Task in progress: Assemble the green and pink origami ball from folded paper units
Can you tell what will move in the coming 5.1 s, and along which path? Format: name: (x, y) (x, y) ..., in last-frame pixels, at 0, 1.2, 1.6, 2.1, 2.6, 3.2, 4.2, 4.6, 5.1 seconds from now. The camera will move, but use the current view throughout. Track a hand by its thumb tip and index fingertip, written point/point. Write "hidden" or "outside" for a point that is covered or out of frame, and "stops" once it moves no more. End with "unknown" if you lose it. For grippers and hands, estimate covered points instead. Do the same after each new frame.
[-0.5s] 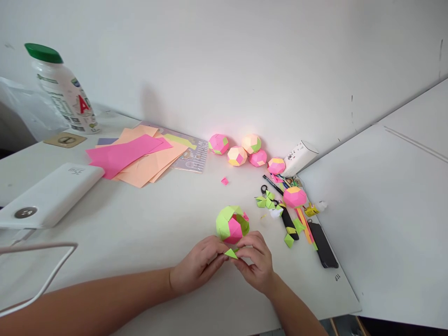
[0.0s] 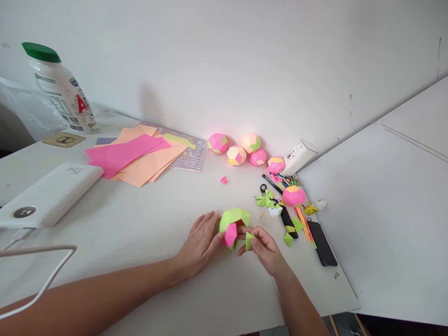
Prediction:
green and pink origami ball: (234, 227) (227, 240) (227, 243) (227, 243) (226, 247) (225, 247) (227, 250) (226, 256) (226, 259)
green folded paper unit: (249, 242) (244, 246) (243, 250) (242, 250) (240, 252) (240, 253) (237, 258) (236, 262) (233, 266)
left hand: (221, 232)/(224, 216) (226, 233)/(229, 221) (228, 236)/(230, 223) (228, 235)/(230, 223) (225, 234)/(227, 219) (224, 233)/(225, 216) (229, 266)/(230, 227) (231, 293)/(235, 232) (231, 289)/(236, 232)
right hand: (254, 237)/(251, 243) (247, 239)/(248, 249) (245, 241)/(246, 251) (245, 241)/(246, 253) (244, 248)/(246, 257) (244, 248)/(247, 258) (239, 254)/(243, 251) (238, 254)/(243, 254) (236, 260)/(242, 262)

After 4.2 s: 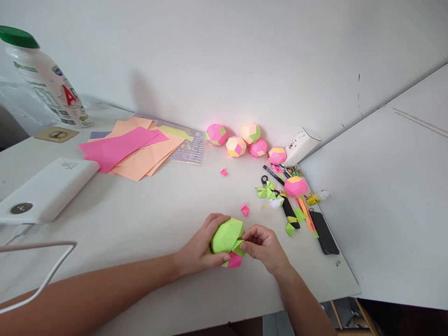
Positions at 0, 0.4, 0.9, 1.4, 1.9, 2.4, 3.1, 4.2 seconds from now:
green and pink origami ball: (228, 241) (227, 247) (227, 250) (230, 246) (229, 248) (228, 249) (227, 238) (227, 243)
green folded paper unit: (239, 248) (238, 252) (235, 257) (238, 249) (236, 253) (235, 253) hidden hidden
left hand: (230, 256)/(231, 218) (233, 281)/(236, 224) (233, 278)/(237, 223) (232, 283)/(239, 222) (233, 283)/(240, 225) (234, 280)/(240, 225) (232, 256)/(228, 213) (231, 262)/(240, 227)
right hand: (240, 245)/(244, 242) (240, 245)/(244, 245) (237, 250)/(243, 252) (240, 241)/(245, 243) (237, 245)/(242, 247) (237, 245)/(241, 248) (237, 245)/(238, 239) (233, 246)/(236, 253)

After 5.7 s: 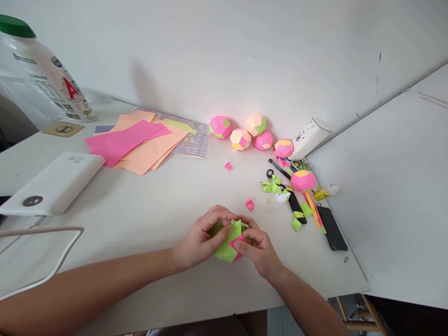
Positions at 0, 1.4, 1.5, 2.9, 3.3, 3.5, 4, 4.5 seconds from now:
left hand: (229, 225)/(239, 220) (226, 235)/(238, 214) (226, 236)/(238, 215) (226, 240)/(240, 219) (229, 240)/(241, 221) (228, 236)/(240, 223) (231, 245)/(248, 228) (232, 252)/(246, 229)
right hand: (234, 242)/(237, 251) (237, 242)/(246, 251) (237, 243)/(246, 252) (234, 254)/(238, 254) (237, 249)/(240, 253) (237, 256)/(237, 251) (240, 246)/(240, 251) (239, 253)/(238, 251)

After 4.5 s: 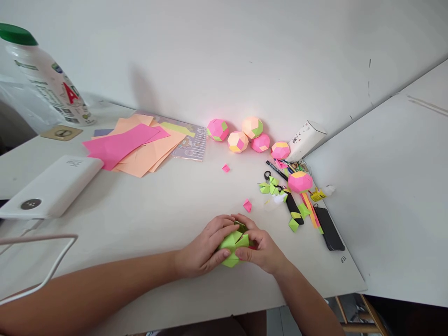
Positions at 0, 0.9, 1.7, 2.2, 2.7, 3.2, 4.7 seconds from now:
green and pink origami ball: (233, 245) (237, 255) (232, 260) (229, 260) (226, 259) stops
small white glue bottle: (279, 198) (279, 198) (271, 196) (273, 199) (261, 203) (258, 208) (257, 210)
left hand: (229, 252)/(243, 229) (235, 246)/(233, 250) (229, 235)/(229, 237) (229, 235)/(229, 235) (231, 226)/(228, 233) stops
right hand: (236, 253)/(236, 251) (244, 232)/(243, 239) (266, 205)/(273, 197) (276, 198)/(279, 193) (275, 194)/(268, 197) (268, 199)/(262, 204) (266, 203)/(263, 206)

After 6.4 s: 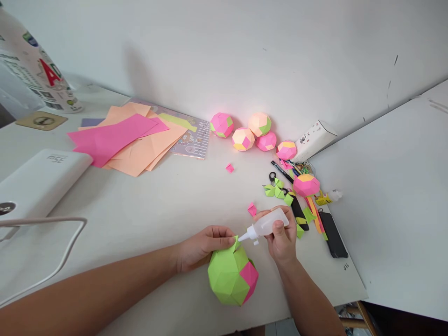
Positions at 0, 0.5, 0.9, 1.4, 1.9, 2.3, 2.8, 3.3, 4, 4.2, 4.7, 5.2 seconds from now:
green and pink origami ball: (232, 274) (232, 272) (232, 273) (231, 274) (232, 272) (232, 272) (232, 271) (232, 271) (232, 272) (232, 272) (232, 274) (235, 255)
small white glue bottle: (268, 224) (268, 229) (269, 226) (270, 225) (271, 228) (272, 233) (272, 234) (269, 225) (277, 202) (284, 197) (273, 197) (273, 196)
left hand: (239, 240)/(235, 245) (237, 236)/(235, 242) (238, 236)/(235, 243) (237, 239)/(237, 244) (236, 238)/(235, 244) (237, 237)/(235, 243) (236, 237)/(235, 243) (237, 236)/(235, 242) (236, 237)/(234, 242) (236, 236)/(234, 241) (235, 239)/(234, 243) (232, 232)/(234, 234)
right hand: (278, 220)/(274, 217) (277, 229)/(274, 219) (279, 222)/(274, 218) (280, 223)/(275, 218) (279, 231)/(277, 219) (279, 238)/(277, 222) (278, 241)/(278, 222) (282, 219)/(273, 216) (288, 197)/(279, 207) (287, 196)/(283, 198) (263, 203)/(273, 194) (252, 223)/(249, 221)

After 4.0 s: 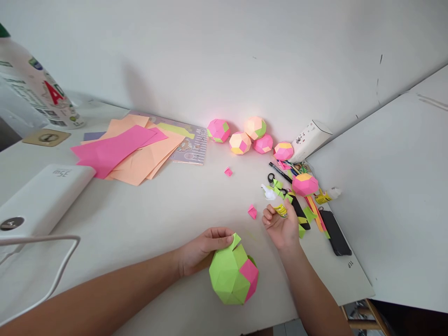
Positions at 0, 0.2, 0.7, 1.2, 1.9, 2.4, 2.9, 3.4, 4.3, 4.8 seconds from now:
green and pink origami ball: (234, 273) (235, 273) (234, 275) (237, 257) (238, 259) (237, 261) (236, 262) (236, 266) (239, 275) (241, 276)
left hand: (237, 239)/(235, 244) (236, 238)/(235, 243) (235, 241)/(235, 245) (233, 234)/(234, 236) (235, 239)/(239, 240) (234, 240)/(239, 242) (234, 241)/(238, 243) (235, 240)/(238, 245) (240, 255)/(232, 262) (241, 256)/(234, 264)
right hand: (286, 197)/(278, 207) (286, 196)/(282, 198) (263, 204)/(272, 195) (252, 224)/(249, 223) (245, 235)/(241, 233) (245, 243)/(242, 235) (245, 245)/(241, 240) (244, 247)/(243, 249) (241, 253)/(240, 252) (240, 253)/(239, 252)

